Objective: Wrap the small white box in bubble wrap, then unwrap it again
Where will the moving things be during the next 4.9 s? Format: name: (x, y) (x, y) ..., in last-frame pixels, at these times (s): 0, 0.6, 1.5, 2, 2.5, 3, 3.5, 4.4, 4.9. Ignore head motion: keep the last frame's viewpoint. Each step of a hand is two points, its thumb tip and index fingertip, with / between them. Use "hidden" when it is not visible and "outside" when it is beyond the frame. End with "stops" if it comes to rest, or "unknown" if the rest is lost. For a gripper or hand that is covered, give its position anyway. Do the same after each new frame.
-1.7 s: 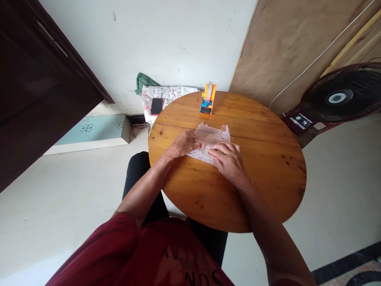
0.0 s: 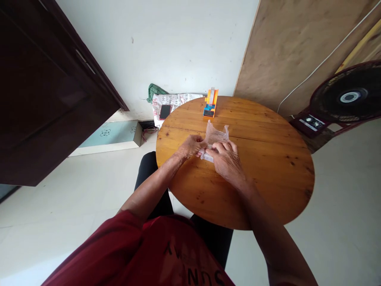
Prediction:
bubble wrap sheet: (214, 141) (218, 141) (221, 146) (223, 147) (221, 148) (221, 149) (221, 148) (217, 147) (214, 146)
left hand: (205, 146)/(204, 146) (210, 149)/(210, 152) (211, 155)/(213, 155) (210, 155)/(216, 154) (211, 160)/(217, 159) (215, 164)/(218, 162) (214, 163)/(219, 164) (214, 163)/(216, 161) (211, 164)/(216, 162)
right hand: (215, 155)/(206, 153) (215, 154)/(211, 144) (225, 151)/(226, 144) (229, 155)/(232, 154) (226, 158)/(228, 160) (226, 157)/(234, 165) (225, 157)/(229, 158) (221, 152)/(230, 142) (219, 160)/(220, 146)

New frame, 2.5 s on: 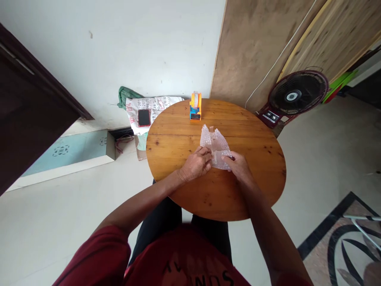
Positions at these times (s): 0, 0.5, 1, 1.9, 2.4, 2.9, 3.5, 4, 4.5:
left hand: (209, 161)/(213, 159) (214, 164)/(216, 162) (213, 164)/(216, 163) (213, 163)/(214, 162) (211, 165)/(215, 162) (218, 162)/(214, 162) (213, 161)/(213, 163) (206, 143)/(207, 147) (214, 138)/(208, 143)
right hand: (222, 156)/(223, 158) (222, 156)/(229, 162) (220, 156)/(224, 156) (217, 153)/(222, 141) (217, 160)/(215, 147) (221, 163)/(215, 146) (215, 163)/(206, 154) stops

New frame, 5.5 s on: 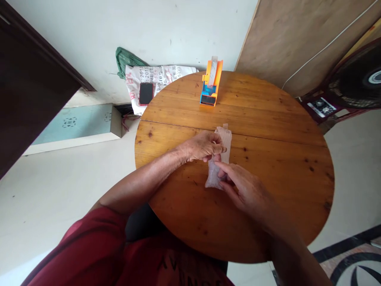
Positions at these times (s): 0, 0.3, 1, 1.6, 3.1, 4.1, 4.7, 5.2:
bubble wrap sheet: (218, 159) (218, 159) (221, 160) (221, 156) (223, 154) (223, 158) (222, 168) (222, 177)
left hand: (225, 151)/(220, 151) (221, 151)/(220, 149) (214, 167)/(219, 160) (223, 175)/(221, 178) (221, 175)/(220, 175) (219, 172)/(216, 171) (218, 171)/(208, 147) (216, 171)/(214, 164)
right hand: (224, 180)/(214, 164) (224, 180)/(213, 165) (224, 179)/(215, 156) (234, 175)/(226, 150) (229, 138)/(234, 142) (234, 147)/(229, 143) (236, 170)/(242, 172) (230, 189)/(229, 188)

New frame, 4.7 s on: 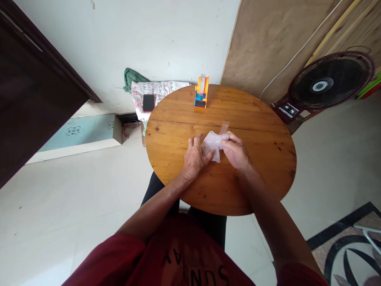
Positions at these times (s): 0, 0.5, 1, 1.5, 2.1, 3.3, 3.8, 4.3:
bubble wrap sheet: (214, 145) (214, 152) (212, 154) (210, 157) (212, 158) (212, 142) stops
left hand: (212, 152)/(203, 135) (210, 152)/(208, 146) (210, 153)/(209, 148) (204, 163)/(211, 149) (203, 163)/(213, 155) (210, 137)/(208, 142) (213, 129)/(207, 128) (216, 138)/(213, 137)
right hand: (222, 140)/(226, 143) (219, 154)/(219, 155) (216, 158)/(219, 160) (216, 162)/(218, 164) (220, 166)/(213, 159) (216, 143)/(216, 135) (212, 145)/(219, 135) (211, 149)/(214, 136)

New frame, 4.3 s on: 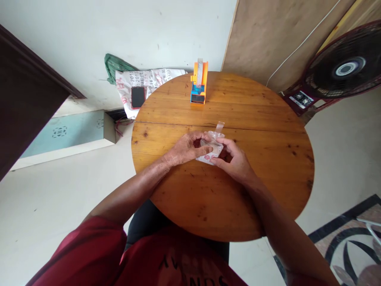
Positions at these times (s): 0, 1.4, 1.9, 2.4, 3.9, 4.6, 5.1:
right hand: (211, 160)/(215, 142) (210, 160)/(210, 144) (211, 155)/(215, 139) (212, 157)/(215, 140) (215, 155)/(211, 146) (216, 154)/(216, 142) (221, 152)/(213, 151)

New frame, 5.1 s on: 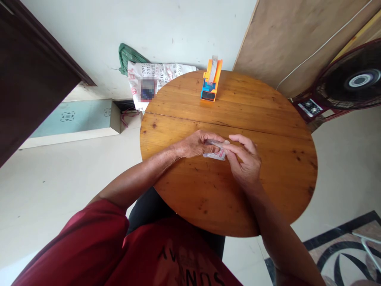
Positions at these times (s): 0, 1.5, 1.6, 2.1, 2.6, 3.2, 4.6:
left hand: (222, 152)/(225, 145) (215, 145)/(222, 139) (215, 146)/(222, 139) (217, 145)/(223, 142) (218, 138)/(218, 134) (217, 145)/(215, 144) (206, 142)/(211, 142)
right hand: (228, 149)/(220, 148) (224, 159)/(219, 153) (226, 156)/(227, 144) (216, 155)/(221, 139) stops

